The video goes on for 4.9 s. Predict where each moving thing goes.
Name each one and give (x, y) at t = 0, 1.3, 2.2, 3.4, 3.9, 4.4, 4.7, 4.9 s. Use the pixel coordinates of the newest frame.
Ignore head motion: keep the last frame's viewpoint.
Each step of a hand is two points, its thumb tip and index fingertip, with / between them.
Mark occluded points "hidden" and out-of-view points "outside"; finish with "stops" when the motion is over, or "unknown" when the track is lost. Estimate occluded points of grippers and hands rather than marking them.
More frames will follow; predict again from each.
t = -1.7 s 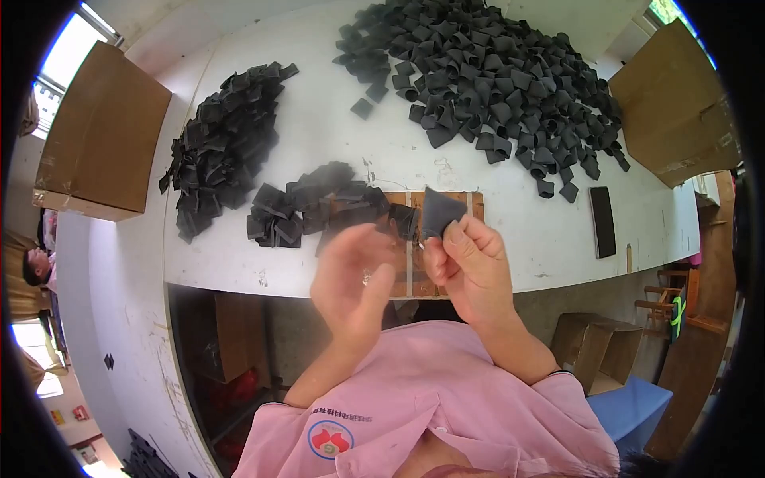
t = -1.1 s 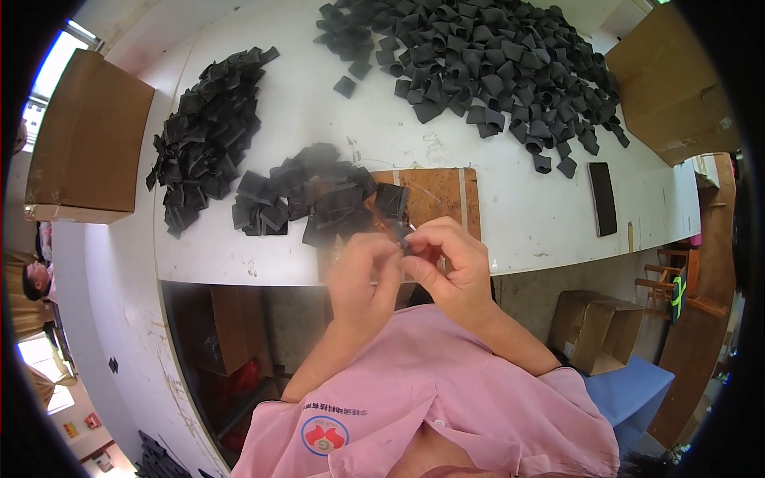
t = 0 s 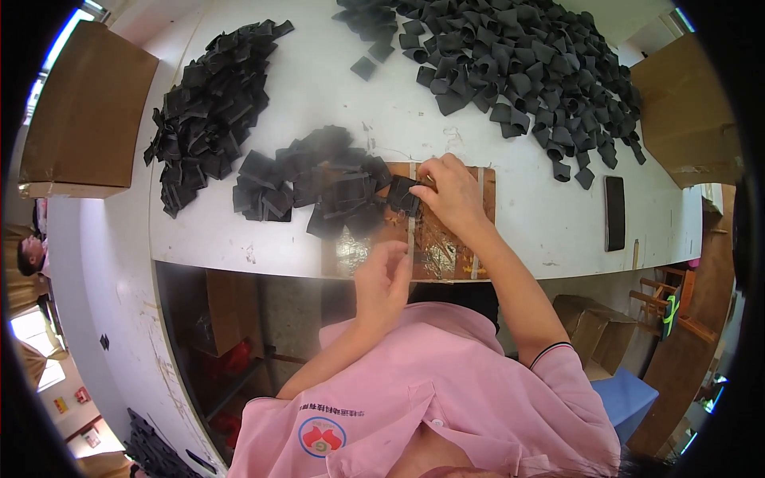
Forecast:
black fabric sleeve: (404, 195) (404, 239) (400, 222) (533, 44) hidden hidden hidden hidden
black fabric sleeve: hidden hidden hidden (363, 218) (409, 242) (418, 252) (407, 252) (395, 239)
left hand: (405, 260)/(402, 248) (398, 247)/(394, 241) (376, 214)/(383, 188) (362, 229)/(356, 214) (390, 273)/(396, 263) (407, 266)/(403, 258) (406, 262)/(401, 258) (387, 247)/(387, 248)
right hand: (424, 181)/(429, 170) (419, 241)/(419, 236) (415, 193)/(415, 222) (509, 116)/(483, 117) (395, 247)/(396, 253) (422, 233)/(410, 241) (405, 266)/(412, 253) (401, 250)/(408, 243)

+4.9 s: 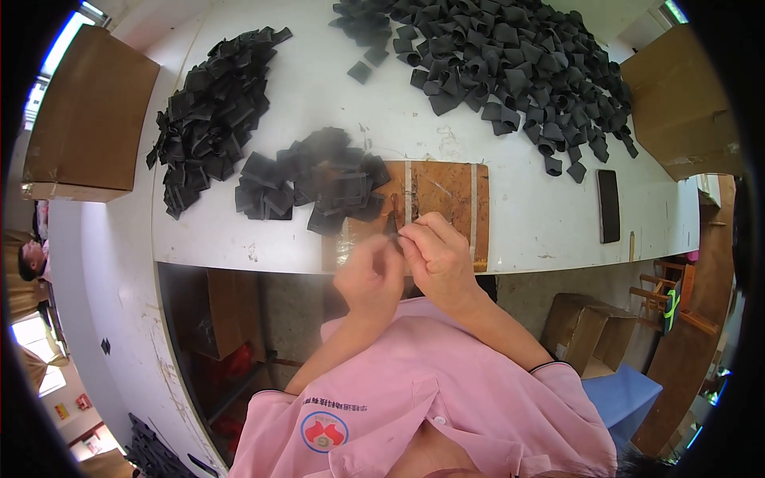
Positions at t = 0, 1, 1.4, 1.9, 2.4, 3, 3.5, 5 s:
black fabric sleeve: (393, 232) (391, 215) (395, 206) (390, 205) (362, 198) (359, 200) (384, 201) (375, 209)
left hand: (385, 240)/(385, 240) (357, 211)/(378, 186) (371, 211)/(362, 181) (371, 198)/(371, 182) (328, 192)/(339, 191) (324, 201)/(337, 190) (364, 210)/(365, 191) (345, 208)/(363, 201)
right hand: (399, 243)/(405, 235) (401, 184)/(397, 212) (399, 175)/(401, 201) (409, 192)/(416, 175) (387, 213)/(394, 186) (389, 202)/(407, 198) (394, 226)/(401, 178) (400, 217)/(401, 203)

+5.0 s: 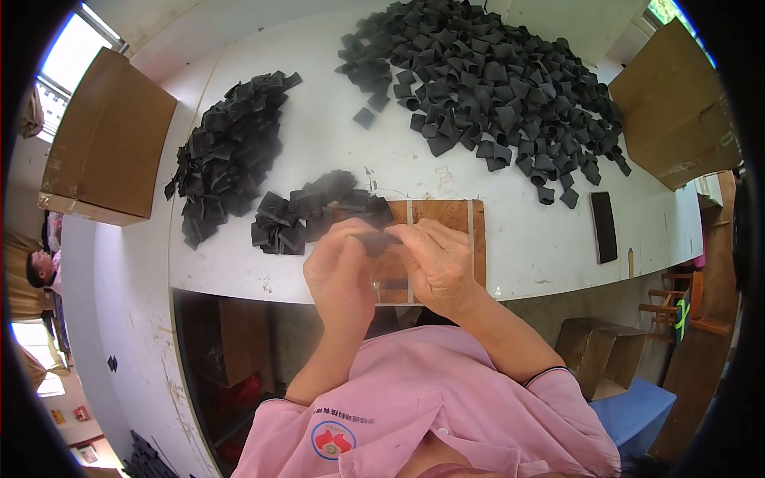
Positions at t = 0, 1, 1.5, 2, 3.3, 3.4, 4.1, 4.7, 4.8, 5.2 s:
black fabric sleeve: (375, 243) (384, 236) (459, 63) hidden hidden hidden hidden hidden hidden hidden
black fabric sleeve: hidden hidden hidden hidden (410, 282) (408, 267) (398, 275) (388, 241) (394, 247) (390, 229)
left hand: (350, 242)/(365, 236) (379, 240)/(372, 236) (337, 206)/(331, 196) (330, 192)/(329, 189) (394, 288)/(394, 286) (391, 286)/(390, 284) (391, 279)/(387, 264) (360, 238)/(372, 218) (368, 242)/(376, 223) (379, 236)/(375, 211)
right hand: (398, 250)/(398, 237) (412, 227)/(395, 223) (476, 88)/(457, 93) (419, 260)/(411, 271) (415, 287)/(418, 273) (413, 278)/(418, 264) (410, 272)/(406, 266) (395, 215)/(400, 240) (398, 219)/(401, 244) (392, 219)/(392, 238)

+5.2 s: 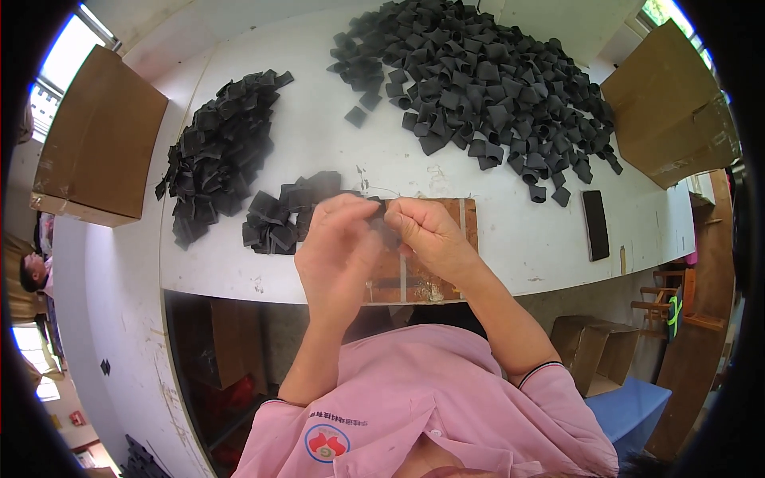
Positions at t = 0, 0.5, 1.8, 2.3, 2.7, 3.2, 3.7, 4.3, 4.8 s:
black fabric sleeve: hidden hidden (346, 234) (406, 261) (403, 259) (397, 252) (389, 265) (379, 244) (390, 231)
left hand: (372, 234)/(369, 208) (361, 233)/(357, 223) (355, 243)/(349, 239) (383, 274)/(387, 263) (390, 273)/(389, 271) (394, 279)/(390, 271) (378, 271)/(374, 251) (348, 245)/(365, 204) (375, 237)/(371, 212)
right hand: (385, 217)/(385, 237) (382, 245)/(393, 223) (404, 262)/(400, 263) (413, 254)/(397, 259) (406, 260)/(411, 256) (397, 284)/(406, 266) (400, 262)/(401, 255) (386, 217)/(391, 237) (391, 226)/(399, 231)

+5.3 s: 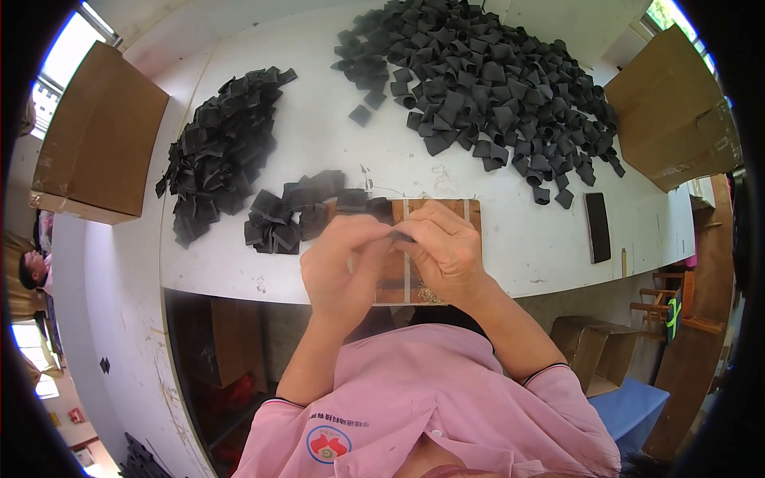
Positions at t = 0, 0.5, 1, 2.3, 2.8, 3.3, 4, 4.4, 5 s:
black fabric sleeve: (399, 237) (392, 231) (363, 232) (441, 131) hidden hidden hidden hidden hidden
black fabric sleeve: hidden hidden hidden hidden (349, 229) (390, 285) (403, 273) (400, 257) (400, 256)
left hand: (384, 238)/(380, 228) (387, 239)/(380, 216) (327, 233)/(333, 226) (363, 234)/(355, 220) (351, 239)/(350, 232) (364, 281)/(376, 269) (403, 283)/(402, 279) (392, 264)/(390, 262) (389, 264)/(384, 255)
right hand: (393, 248)/(400, 229) (395, 245)/(400, 230) (397, 242)/(404, 232) (479, 141)/(460, 143) (402, 274)/(401, 279) (404, 281)/(400, 281) (405, 281)/(413, 271) (402, 268)/(410, 263) (417, 259)/(415, 252)

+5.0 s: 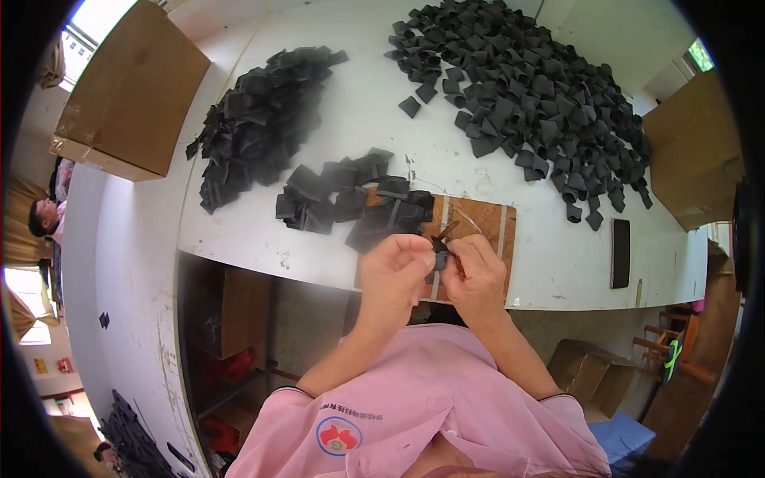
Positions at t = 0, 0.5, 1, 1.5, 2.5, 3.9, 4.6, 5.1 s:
black fabric sleeve: (439, 252) (440, 253) (444, 235) (425, 226) (442, 228) hidden hidden hidden
black fabric sleeve: hidden hidden hidden hidden hidden (395, 137) (445, 118) (445, 118)
black fabric sleeve: hidden hidden hidden hidden hidden (388, 155) (396, 131) (388, 182)
left hand: (428, 259)/(425, 248) (414, 245)/(417, 221) (430, 223)/(421, 185) (391, 218)/(403, 218) (431, 232)/(426, 223) (383, 131)/(379, 133) (394, 135)/(387, 115) (387, 191)/(390, 176)
right hand: (453, 257)/(454, 250) (455, 239)/(455, 258) (462, 229)/(468, 213) (451, 242)/(459, 227) (441, 236)/(451, 225) (472, 246)/(462, 256) (468, 263)/(462, 266) (458, 278)/(456, 279)

